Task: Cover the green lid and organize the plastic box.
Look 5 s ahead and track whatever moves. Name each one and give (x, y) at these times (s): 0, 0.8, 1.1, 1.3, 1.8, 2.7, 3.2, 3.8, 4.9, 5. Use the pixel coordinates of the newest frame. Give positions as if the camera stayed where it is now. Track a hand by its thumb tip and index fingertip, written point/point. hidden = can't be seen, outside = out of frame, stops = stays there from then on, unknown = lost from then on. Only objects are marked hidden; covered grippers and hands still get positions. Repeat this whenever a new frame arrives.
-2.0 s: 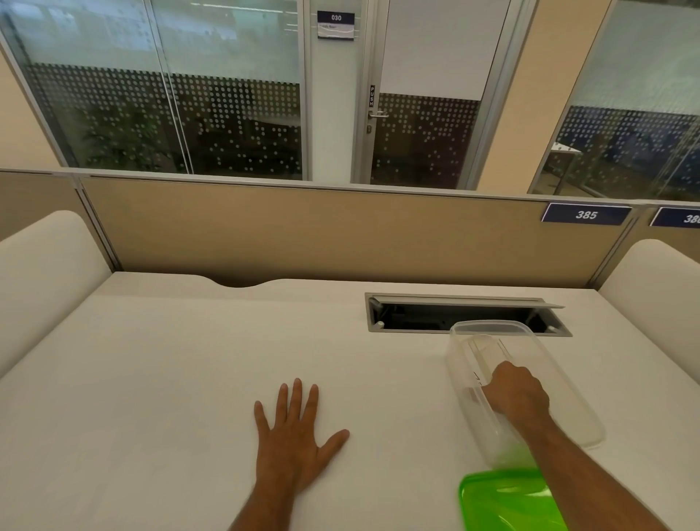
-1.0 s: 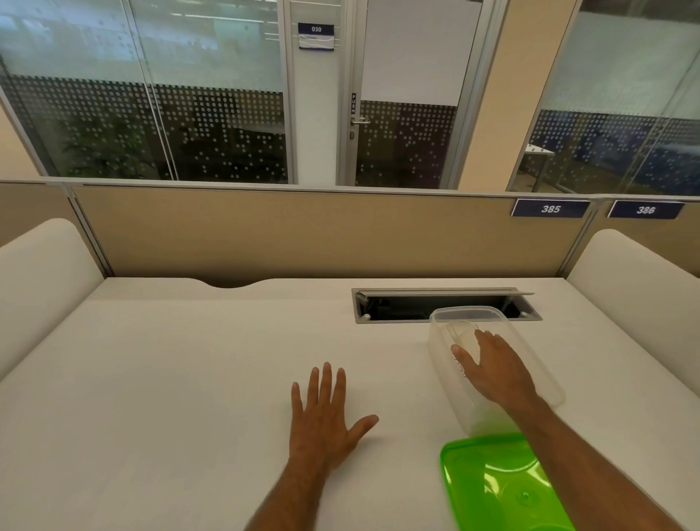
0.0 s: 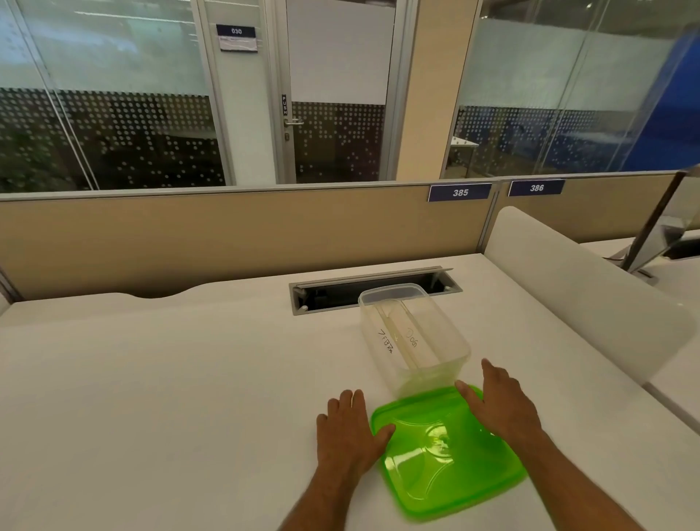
green plastic lid: (448, 451) (438, 432) (428, 400) (406, 347) (380, 311) (409, 336) (411, 344) stops
left hand: (391, 422)/(355, 390) (357, 400)/(355, 399) (347, 358)/(348, 358) (345, 318)/(332, 306) (362, 313)/(353, 301) (383, 316)/(370, 325) (387, 321)/(372, 329) (388, 318)/(368, 325) (384, 315)/(374, 329) (384, 315)/(374, 329)
right hand: (462, 383)/(489, 365) (474, 389)/(478, 389) (467, 359)/(465, 354) (459, 321)/(461, 317) (395, 367)/(396, 333) (430, 304)/(443, 308) (430, 310)/(441, 310) (431, 308)/(438, 308) (436, 302)/(433, 308) (438, 301)/(434, 321)

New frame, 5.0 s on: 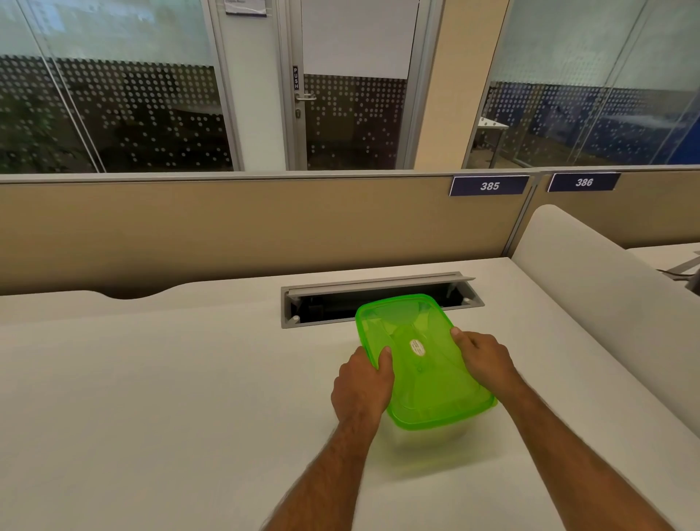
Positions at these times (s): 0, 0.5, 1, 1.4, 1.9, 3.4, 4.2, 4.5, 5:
left hand: (386, 345)/(373, 358) (385, 346)/(369, 353) (381, 335)/(374, 343) (382, 343)/(367, 348) (378, 346)/(368, 345) (366, 297)/(355, 314) (362, 297)/(356, 318) (372, 319)/(360, 331) (398, 383)/(373, 385)
right hand: (456, 329)/(449, 352) (458, 328)/(458, 360) (459, 318)/(452, 323) (458, 330)/(450, 333) (450, 330)/(447, 334) (425, 294)/(428, 309) (426, 292)/(429, 310) (431, 302)/(436, 315) (466, 383)/(465, 375)

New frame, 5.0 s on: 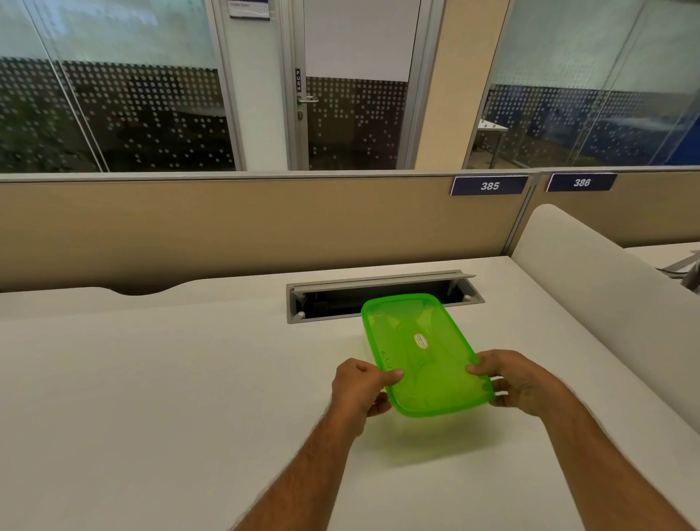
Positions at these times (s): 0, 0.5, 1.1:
left hand: (402, 373)/(378, 376) (414, 394)/(399, 422) (412, 393)/(399, 421)
right hand: (468, 374)/(466, 367) (469, 379)/(483, 394) (469, 380)/(483, 395)

